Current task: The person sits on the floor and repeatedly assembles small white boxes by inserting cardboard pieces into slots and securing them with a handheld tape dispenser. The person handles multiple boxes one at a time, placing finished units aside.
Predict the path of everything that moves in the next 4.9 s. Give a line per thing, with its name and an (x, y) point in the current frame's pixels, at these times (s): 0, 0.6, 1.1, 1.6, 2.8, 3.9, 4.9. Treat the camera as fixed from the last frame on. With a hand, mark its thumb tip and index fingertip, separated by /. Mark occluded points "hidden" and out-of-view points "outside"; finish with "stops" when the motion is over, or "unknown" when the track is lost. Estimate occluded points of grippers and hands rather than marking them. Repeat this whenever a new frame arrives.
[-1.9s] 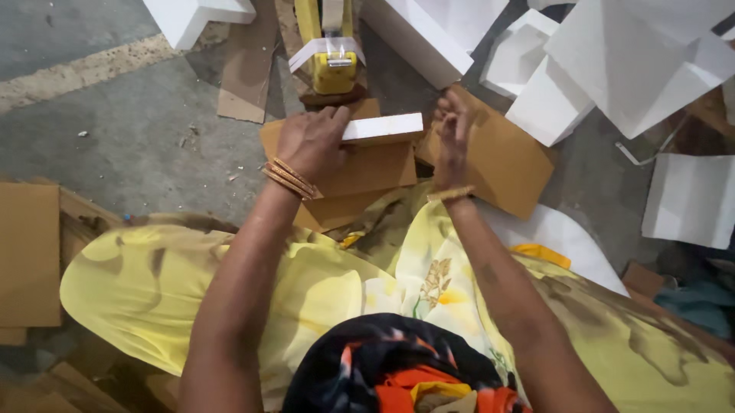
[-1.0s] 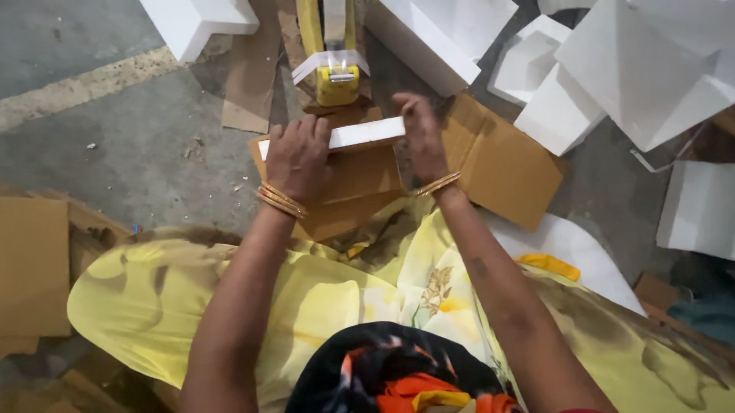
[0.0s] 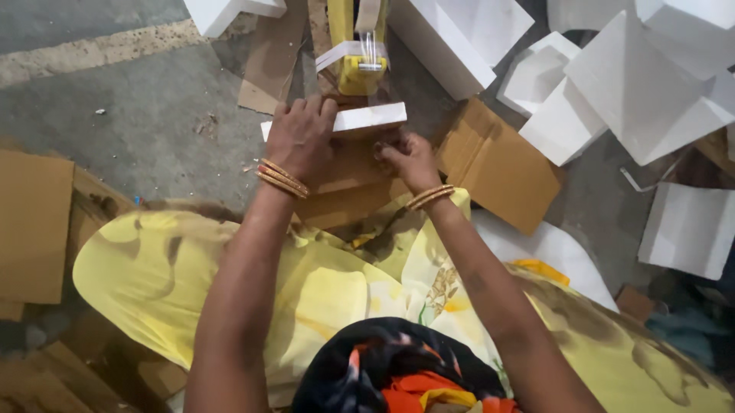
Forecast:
white foam corner with cardboard lining: (340, 142) (342, 140) (339, 140) (352, 153) (394, 145) (397, 131) (400, 133)
left hand: (324, 135)/(329, 110) (324, 134)/(330, 110) (323, 128)/(333, 105) (340, 132)/(346, 120) (337, 145)/(331, 114) (339, 130)/(342, 105) (354, 140)/(346, 100)
right hand: (381, 148)/(380, 143) (392, 143)/(405, 89) (368, 88)/(380, 37) (390, 125)/(381, 97) (437, 143)/(429, 136) (379, 129)/(377, 126) (392, 131)/(399, 116)

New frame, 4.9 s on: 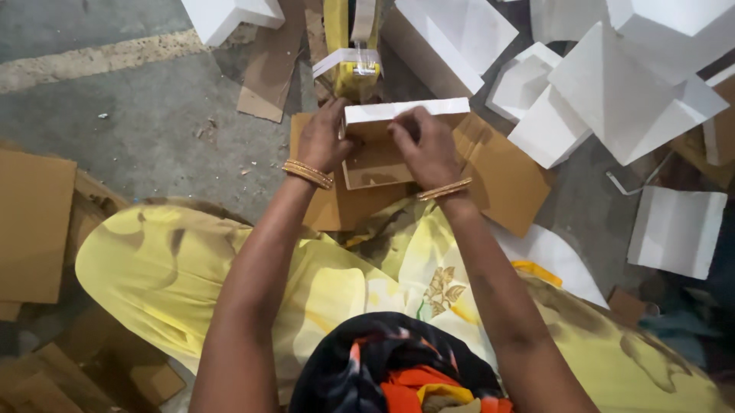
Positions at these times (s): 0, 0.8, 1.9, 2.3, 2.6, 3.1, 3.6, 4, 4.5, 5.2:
white foam corner with cardboard lining: (400, 135) (398, 162) (401, 167) (401, 146) (406, 118) (330, 153) (332, 144) stops
left hand: (355, 142)/(348, 104) (344, 161)/(350, 133) (355, 164)/(353, 136) (368, 146)/(348, 95) (381, 137)/(354, 71) (368, 138)/(348, 105) (353, 136)/(360, 102) (350, 128)/(347, 98) (343, 130)/(350, 106) (340, 129)/(352, 101)
right hand: (392, 133)/(398, 119) (368, 128)/(383, 65) (364, 126)/(377, 90) (403, 136)/(409, 105) (431, 129)/(439, 115) (424, 124)/(434, 115) (370, 45)/(370, 61) (381, 152)/(379, 148) (387, 140)/(402, 130) (369, 95)/(379, 45)

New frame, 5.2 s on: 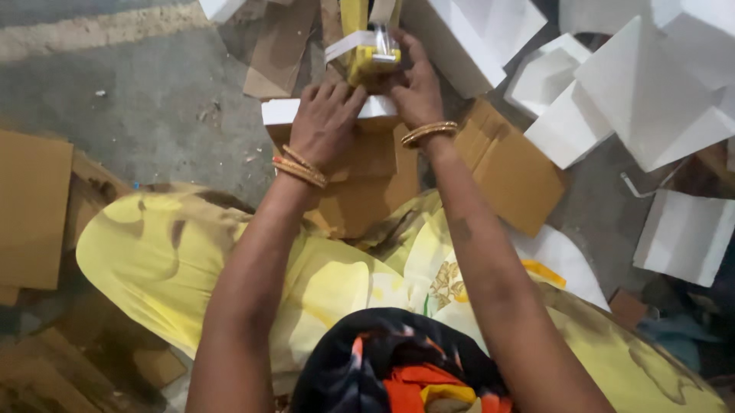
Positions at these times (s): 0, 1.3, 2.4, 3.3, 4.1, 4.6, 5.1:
white foam corner with cardboard lining: (338, 132) (395, 151) (406, 137) (405, 141) (403, 168) (405, 167) (403, 161)
left hand: (349, 118)/(363, 89) (349, 142)/(349, 110) (355, 131)/(358, 95) (358, 139)/(355, 103) (366, 175)/(365, 125) (371, 175)/(379, 134) (365, 166)/(364, 132)
right hand: (380, 82)/(394, 28) (453, 136)/(440, 111) (369, 148)/(366, 143) (369, 88)/(390, 40) (362, 122)/(370, 69) (374, 120)/(376, 75) (401, 169)/(412, 123)

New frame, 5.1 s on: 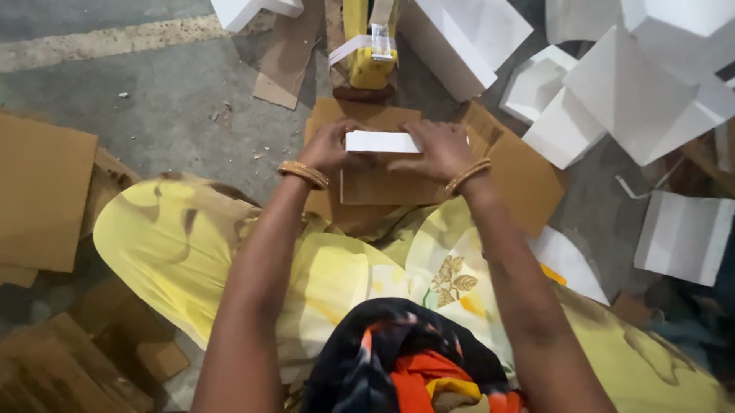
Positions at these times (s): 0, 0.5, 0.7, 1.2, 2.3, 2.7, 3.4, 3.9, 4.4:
white foam corner with cardboard lining: (400, 158) (434, 115) hidden hidden hidden hidden hidden hidden hidden
white foam corner piece: (464, 37) (464, 37) (464, 40) (463, 43) (347, 195) (364, 187) (363, 150) (371, 146) (367, 144)
brown cardboard sheet: (335, 189) (335, 189) (335, 189) (372, 147) (360, 110) (355, 103) hidden hidden hidden
left hand: (365, 164)/(364, 134) (355, 179)/(349, 127) (352, 175)/(349, 124) (351, 167)/(349, 125) (334, 123)/(332, 108) (342, 119)/(333, 110) (365, 142)/(367, 122) (356, 144)/(344, 115) (357, 140)/(351, 120)
right hand: (398, 165)/(407, 124) (458, 95)/(456, 73) (395, 98)/outside (453, 97)/(475, 55) (385, 216)/(362, 197) (408, 207)/(392, 179) (414, 155)/(438, 113) (396, 144)/(414, 115) (403, 127)/(412, 105)

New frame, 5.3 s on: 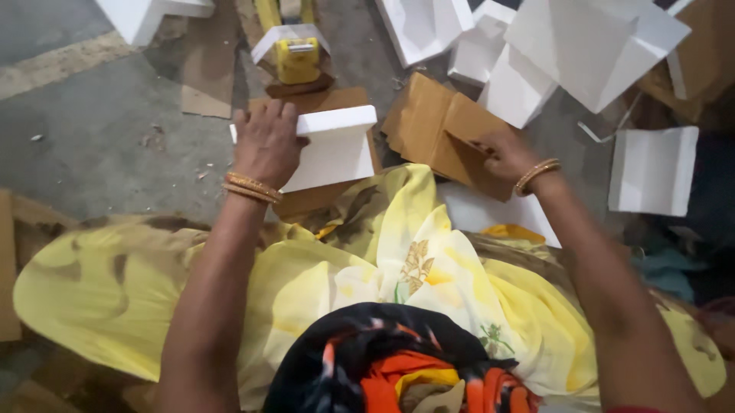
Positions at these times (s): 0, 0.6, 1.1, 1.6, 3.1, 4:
white foam corner piece: (315, 145) (264, 190) (319, 129) (320, 127) (289, 112) (292, 108)
creased brown cardboard piece: (462, 138) (325, 159) (322, 163) (319, 163) (304, 149) (306, 145)
left hand: (308, 139)/(293, 120) (298, 124)/(293, 112) (318, 152)/(292, 120) (291, 148)/(289, 122) (280, 118)/(278, 104) (271, 121)/(276, 97)
right hand: (486, 159)/(469, 140) (335, 202)/(311, 176) (306, 203)/(298, 172) (386, 133)/(388, 119) (318, 98)/(323, 99) (356, 115)/(358, 92)

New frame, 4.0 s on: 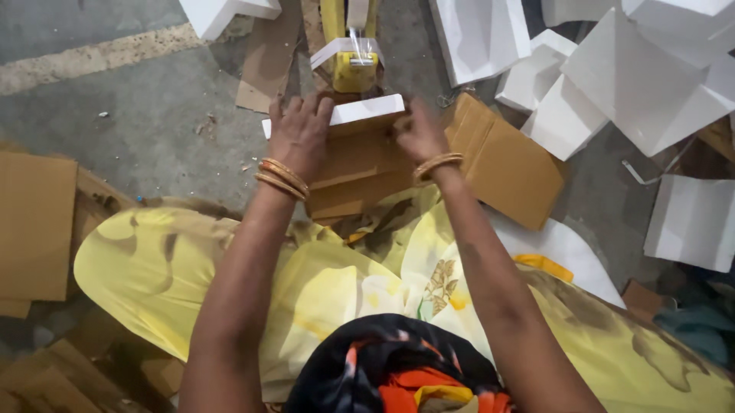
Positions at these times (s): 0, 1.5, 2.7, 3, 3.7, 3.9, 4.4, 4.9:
white foam corner piece: (339, 114) (359, 137) (390, 118) (394, 116) (396, 113) (391, 116) (396, 133) (392, 148)
creased brown cardboard piece: (347, 151) (358, 171) (377, 155) (390, 151) (384, 150) (382, 153) (385, 167) (386, 186)
left hand: (318, 125)/(327, 103) (338, 138)/(352, 120) (323, 122)/(332, 106) (332, 127)/(334, 102) (337, 138)/(332, 89) (342, 137)/(337, 97) (332, 144)/(337, 111) (356, 169)/(357, 128)
right hand: (399, 127)/(403, 105) (411, 129)/(413, 111) (369, 132)/(367, 130) (355, 146)/(352, 142) (369, 144)/(375, 136) (369, 100)/(381, 62) (364, 115)/(383, 52) (359, 127)/(361, 85)

